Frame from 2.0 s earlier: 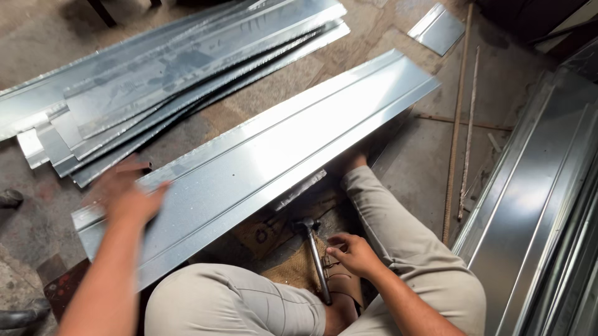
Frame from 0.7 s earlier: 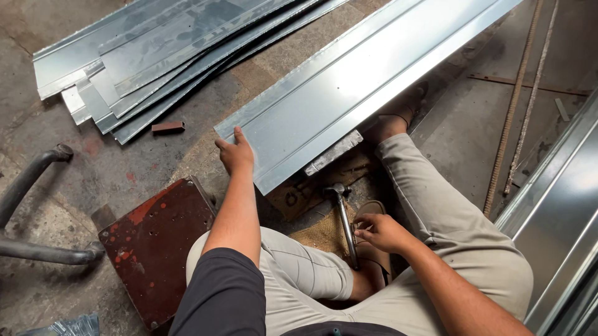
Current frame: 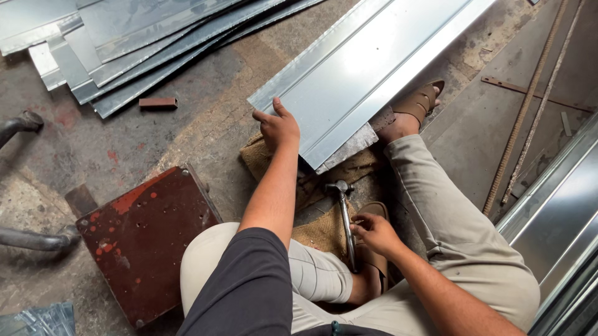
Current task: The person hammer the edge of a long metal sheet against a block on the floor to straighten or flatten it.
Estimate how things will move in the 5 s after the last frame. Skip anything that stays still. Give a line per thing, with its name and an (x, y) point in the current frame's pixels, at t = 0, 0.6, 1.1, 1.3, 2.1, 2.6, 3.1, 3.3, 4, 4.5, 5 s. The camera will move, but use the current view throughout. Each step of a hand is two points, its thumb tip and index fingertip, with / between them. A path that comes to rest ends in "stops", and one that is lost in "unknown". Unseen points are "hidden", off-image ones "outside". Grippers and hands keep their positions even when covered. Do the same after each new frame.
long galvanized metal sheet: (385, 62) (390, 55) (389, 46) (390, 43) (386, 40) (383, 43) (385, 43) (381, 44) (388, 54) (387, 52) (384, 57)
ball-peen hammer: (346, 217) (352, 213) (392, 193) (543, 154) (538, 245) (567, 191) (536, 96) (560, 187) (382, 167) (565, 207) outside
left hand: (278, 99)/(252, 114) (297, 94)/(264, 111) (302, 97)/(268, 113) (302, 94)/(267, 109) (297, 95)/(267, 109) (297, 97)/(269, 111) (292, 98)/(265, 112) (291, 99)/(267, 113) (289, 103)/(264, 114) stops
right hand: (352, 228)/(355, 225) (343, 222)/(350, 221) (388, 221)/(390, 213) (486, 200)/(485, 194) (470, 214)/(483, 211) (526, 184)/(514, 184) (449, 149)/(458, 137) (411, 166)/(416, 152) (401, 194)/(405, 179) (411, 181)/(414, 167) (553, 172)/(561, 164)

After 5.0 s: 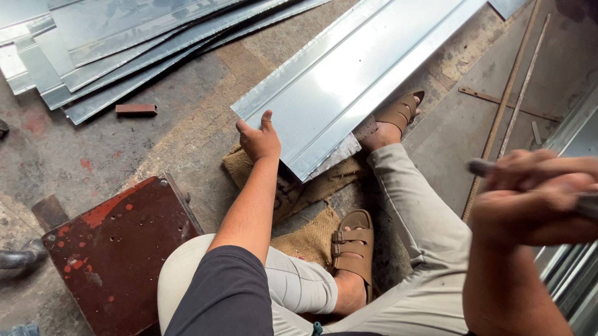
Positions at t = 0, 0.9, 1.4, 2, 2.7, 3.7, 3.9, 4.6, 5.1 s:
long galvanized metal sheet: (363, 67) (359, 71) (367, 65) (364, 63) (365, 59) (368, 58) (364, 58) (363, 53) (358, 57)
ball-peen hammer: (579, 201) (372, 150) (519, 207) (472, 197) (351, 197) (514, 236) (343, 177) (357, 153) (346, 156)
left hand: (271, 111)/(242, 123) (265, 104)/(230, 119) (270, 103)/(231, 115) stops
right hand: (519, 175)/(525, 168) (383, 184)/(385, 172) (559, 228)/(525, 188) (441, 222)/(426, 200) (343, 216)/(348, 222) (473, 244)/(444, 213) (347, 185)/(355, 197) (364, 171)/(367, 183) (355, 168)/(358, 179)

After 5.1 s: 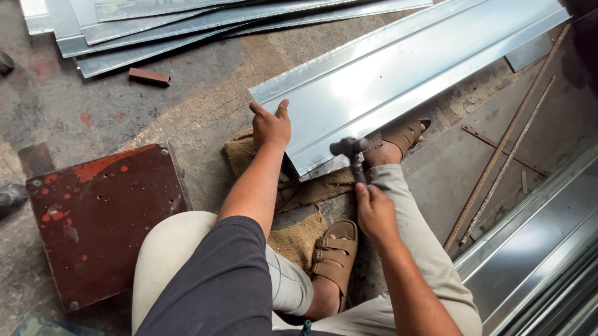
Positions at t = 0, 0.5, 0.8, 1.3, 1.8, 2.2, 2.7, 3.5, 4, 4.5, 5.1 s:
long galvanized metal sheet: (387, 80) (387, 83) (389, 83) (393, 82) (394, 82) (394, 86) (392, 86) (395, 91) (389, 98) (370, 117) (373, 109)
ball-peen hammer: (357, 170) (353, 175) (521, 206) (467, 160) (410, 155) (366, 172) (430, 200) (383, 211) (358, 246) (360, 252) (359, 247)
left hand: (287, 101)/(255, 107) (287, 102)/(255, 108) (287, 102)/(250, 105) (288, 100)/(247, 104) (287, 102)/(248, 107) (289, 104)/(250, 108) (288, 104)/(255, 110) (291, 105)/(254, 104) (293, 123)/(272, 128) (246, 144)/(248, 150) (240, 131)/(229, 142)
right hand: (363, 183)/(363, 195) (359, 185)/(362, 195) (481, 240)/(454, 214) (454, 197)/(428, 193) (405, 181)/(390, 192) (364, 180)/(366, 190) (407, 198)/(398, 184) (383, 226)/(375, 240) (358, 247)/(354, 266) stops

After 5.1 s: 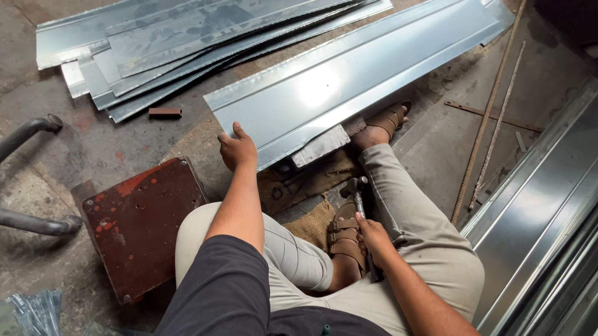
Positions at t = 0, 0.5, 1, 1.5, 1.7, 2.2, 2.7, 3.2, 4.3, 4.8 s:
long galvanized metal sheet: (348, 84) (363, 83) (372, 76) (370, 72) (372, 73) (368, 75) (368, 74) (366, 73) (356, 80) (361, 84)
ball-peen hammer: (361, 211) (374, 181) (530, 168) (387, 112) (429, 181) (507, 159) (450, 94) (384, 105) (343, 137) (335, 157)
left hand: (236, 124)/(230, 137) (238, 117)/(227, 134) (245, 113)/(232, 129) (246, 114)/(235, 131) (247, 114)/(235, 131) (245, 114)/(232, 131) (243, 112)/(231, 128) (243, 115)/(228, 129) (218, 112)/(203, 127) (213, 113)/(199, 128)
right hand: (358, 214)/(359, 230) (377, 196)/(375, 212) (376, 152)/(366, 153) (380, 153)/(369, 161) (378, 174)/(367, 161) (492, 170)/(461, 146) (412, 137)/(400, 145) (390, 133)/(380, 142) (348, 155)/(350, 162) (339, 162)/(342, 167)

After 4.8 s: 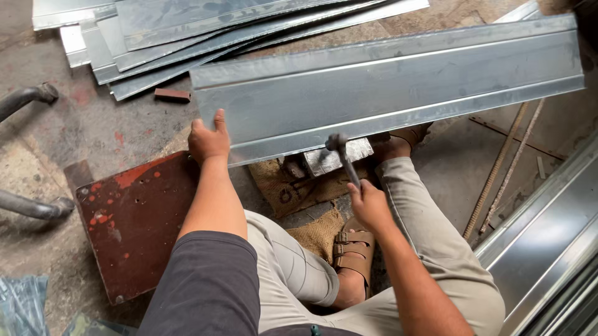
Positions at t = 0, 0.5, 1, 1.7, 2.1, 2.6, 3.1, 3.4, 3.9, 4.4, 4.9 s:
long galvanized metal sheet: (381, 90) (381, 100) (380, 101) (379, 104) (373, 104) (374, 104) (371, 105) (359, 107) (341, 108) (347, 111) (329, 115)
ball-peen hammer: (349, 168) (467, 231) (550, 223) (496, 236) (525, 143) (383, 152) (378, 173) (377, 203) (347, 211) (342, 212) (354, 218)
left hand: (222, 110)/(206, 124) (214, 108)/(206, 126) (209, 109)/(201, 130) (206, 111)/(196, 129) (195, 114)/(186, 133) (195, 113)/(183, 132) (194, 115)/(185, 136) (196, 117)/(184, 135) (186, 129)/(167, 140) (266, 95)/(237, 65) (313, 73)/(291, 72)
right hand: (353, 174)/(354, 179) (417, 220)/(410, 197) (496, 212)/(471, 192) (437, 200)/(427, 183) (470, 185)/(453, 182) (383, 180)/(383, 185) (375, 188)/(378, 197) (371, 215)/(370, 228) (339, 211)/(343, 225) (336, 215)/(339, 228) (345, 220)/(347, 225)

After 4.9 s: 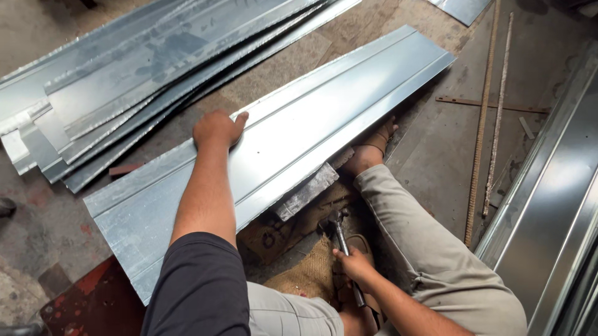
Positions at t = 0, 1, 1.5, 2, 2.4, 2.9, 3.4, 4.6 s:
long galvanized metal sheet: (280, 151) (261, 159) (260, 162) (261, 167) (258, 167) (260, 161) (252, 168) (249, 177)
ball-peen hammer: (343, 246) (368, 222) (364, 221) (486, 262) (390, 182) (335, 187) (325, 205) (335, 199)
left hand: (247, 116)/(225, 120) (220, 139)/(198, 149) (216, 141)/(196, 151) (217, 141)/(196, 159) (209, 144)/(189, 162) (205, 147)/(185, 159) (196, 146)/(180, 156) (209, 153)/(183, 154)
right hand: (334, 252)/(338, 256) (361, 241)/(362, 235) (363, 243)/(367, 229) (396, 237)/(406, 220) (373, 217)/(378, 211) (344, 216)/(347, 202) (340, 221)/(341, 210) (350, 213)/(352, 201)

